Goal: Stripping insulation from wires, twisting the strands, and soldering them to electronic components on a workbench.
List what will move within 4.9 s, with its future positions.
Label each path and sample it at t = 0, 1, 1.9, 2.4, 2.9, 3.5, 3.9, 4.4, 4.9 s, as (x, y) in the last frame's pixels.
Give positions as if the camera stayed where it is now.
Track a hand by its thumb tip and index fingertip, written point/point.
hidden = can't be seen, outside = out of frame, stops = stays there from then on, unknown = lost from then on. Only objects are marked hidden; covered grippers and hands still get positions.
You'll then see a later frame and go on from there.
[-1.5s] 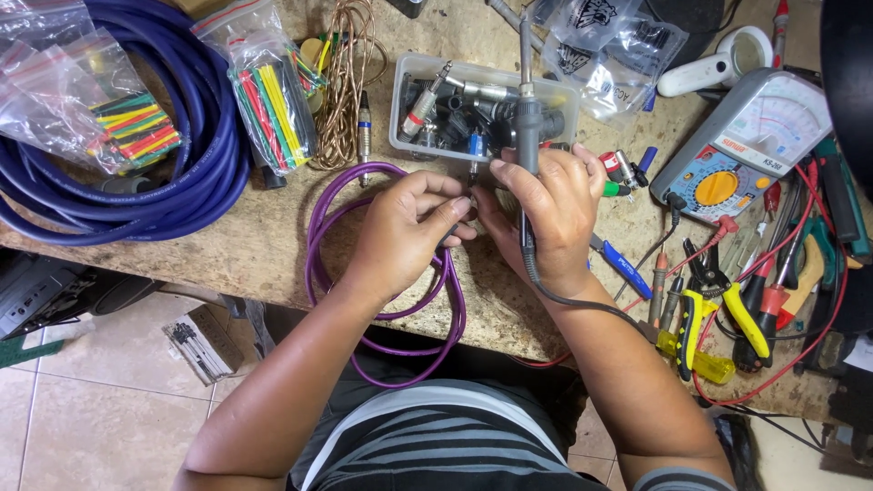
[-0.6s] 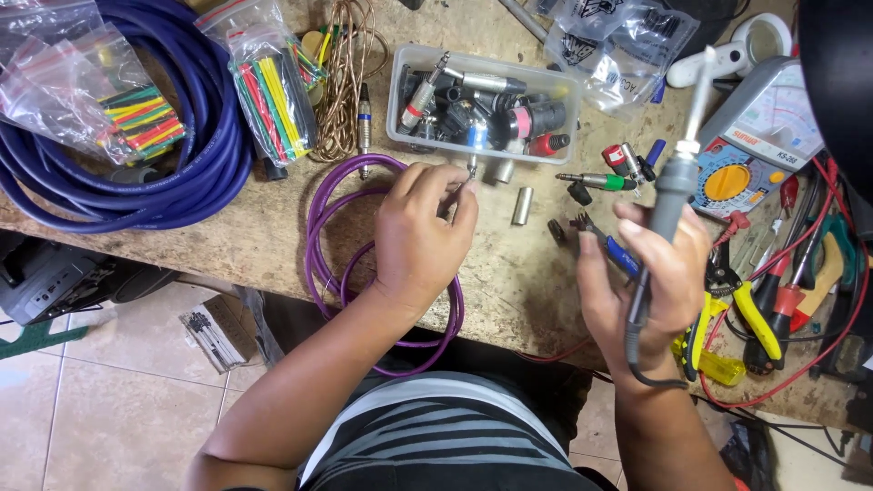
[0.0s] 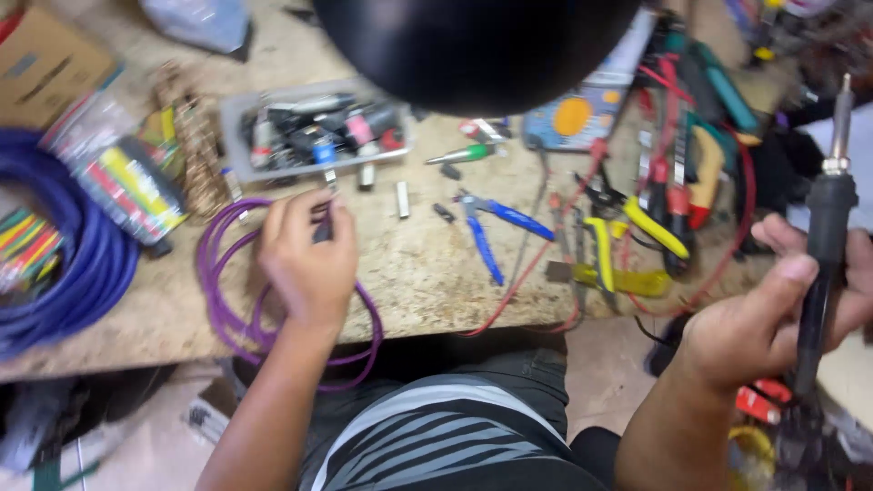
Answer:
soldering iron: (829, 218) (808, 216) (808, 216) (808, 216) (808, 216) hidden hidden hidden hidden
yellow-handled wire stripper: (617, 218) (617, 218) (617, 218) (596, 228) (649, 207) (650, 186) stops
curved metal tweezers: hidden hidden hidden hidden (599, 207) (562, 200) (359, 209) (348, 213) (343, 215)
left hand: (328, 201)/(330, 195) (324, 206)/(320, 187) (322, 206)/(313, 190) stops
right hand: (807, 261)/(842, 237) (760, 252)/(789, 253) (632, 179)/(632, 172) (578, 250)/(607, 208) (620, 238)/(635, 226) (580, 218)/(574, 201) (371, 228)/(366, 204) (355, 229)/(354, 208) (347, 227)/(346, 213)

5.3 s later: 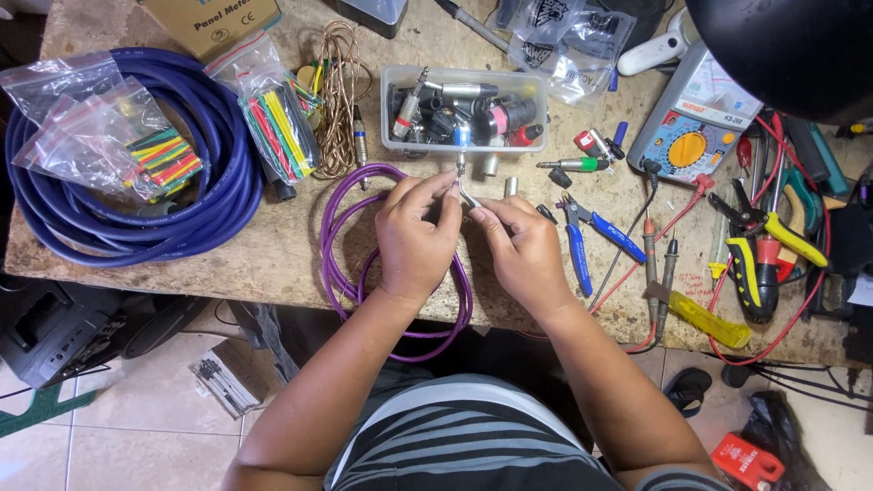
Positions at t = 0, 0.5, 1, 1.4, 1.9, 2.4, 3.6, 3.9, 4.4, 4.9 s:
left hand: (449, 192)/(456, 175) (449, 190)/(456, 173) (451, 190)/(457, 175) (450, 191)/(455, 174) (448, 191)/(452, 173) (455, 184)/(452, 164) (456, 183)/(447, 136) stops
right hand: (476, 211)/(470, 200) (476, 210)/(469, 200) (474, 209)/(470, 200) (476, 201)/(469, 197) (478, 199)/(473, 197) (471, 197)/(469, 193) (479, 195)/(474, 193) (485, 197)/(480, 191) (484, 195)/(482, 190) (492, 200)/(483, 200)

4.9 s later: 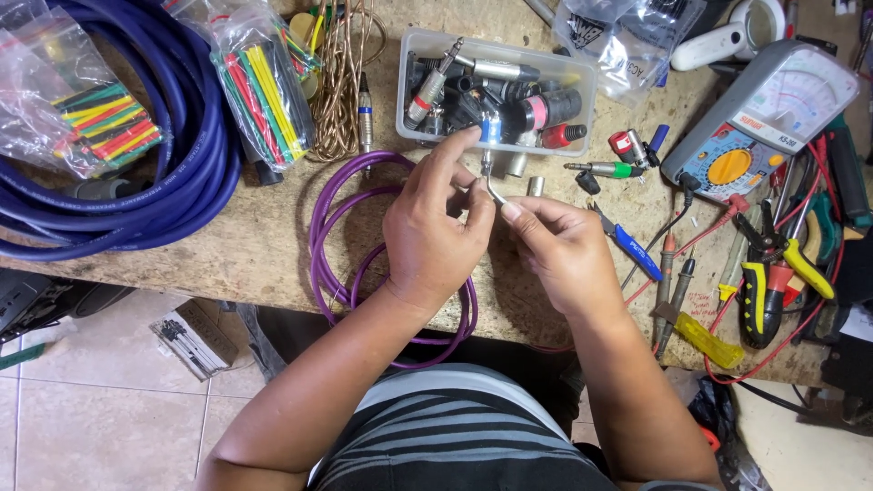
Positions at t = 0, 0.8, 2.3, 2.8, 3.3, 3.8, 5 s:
left hand: (476, 185)/(477, 129) (473, 202)/(444, 143) (474, 175)/(482, 152) stops
right hand: (512, 207)/(501, 204) (514, 203)/(489, 211) (511, 208)/(506, 198) (512, 201)/(501, 196) (509, 208)/(499, 203) (514, 203)/(502, 200) (511, 195)/(509, 188)

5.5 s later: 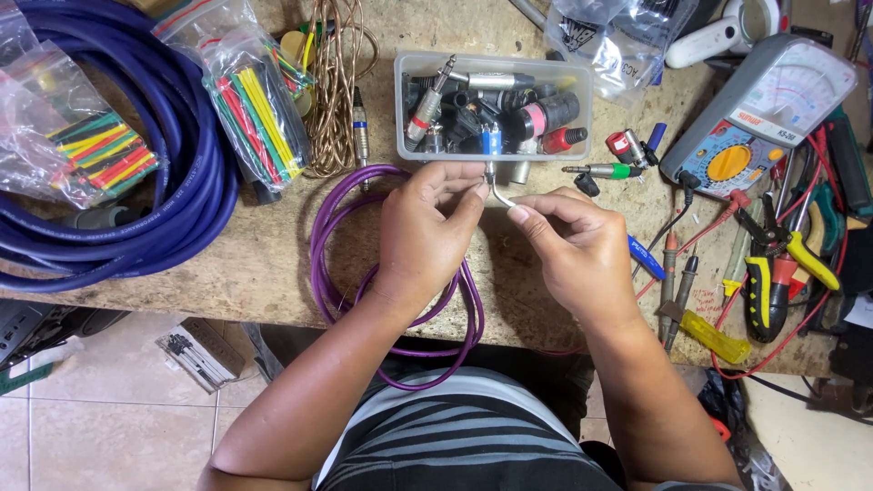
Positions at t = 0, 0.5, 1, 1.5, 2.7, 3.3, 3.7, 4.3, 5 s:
right hand: (511, 206)/(507, 203) (515, 210)/(512, 202) (518, 215)/(511, 216) (510, 212)/(508, 202) (509, 210)/(504, 201) (517, 221)/(511, 217) (513, 208)/(510, 203) (518, 213)/(512, 209) (535, 213)/(517, 200)

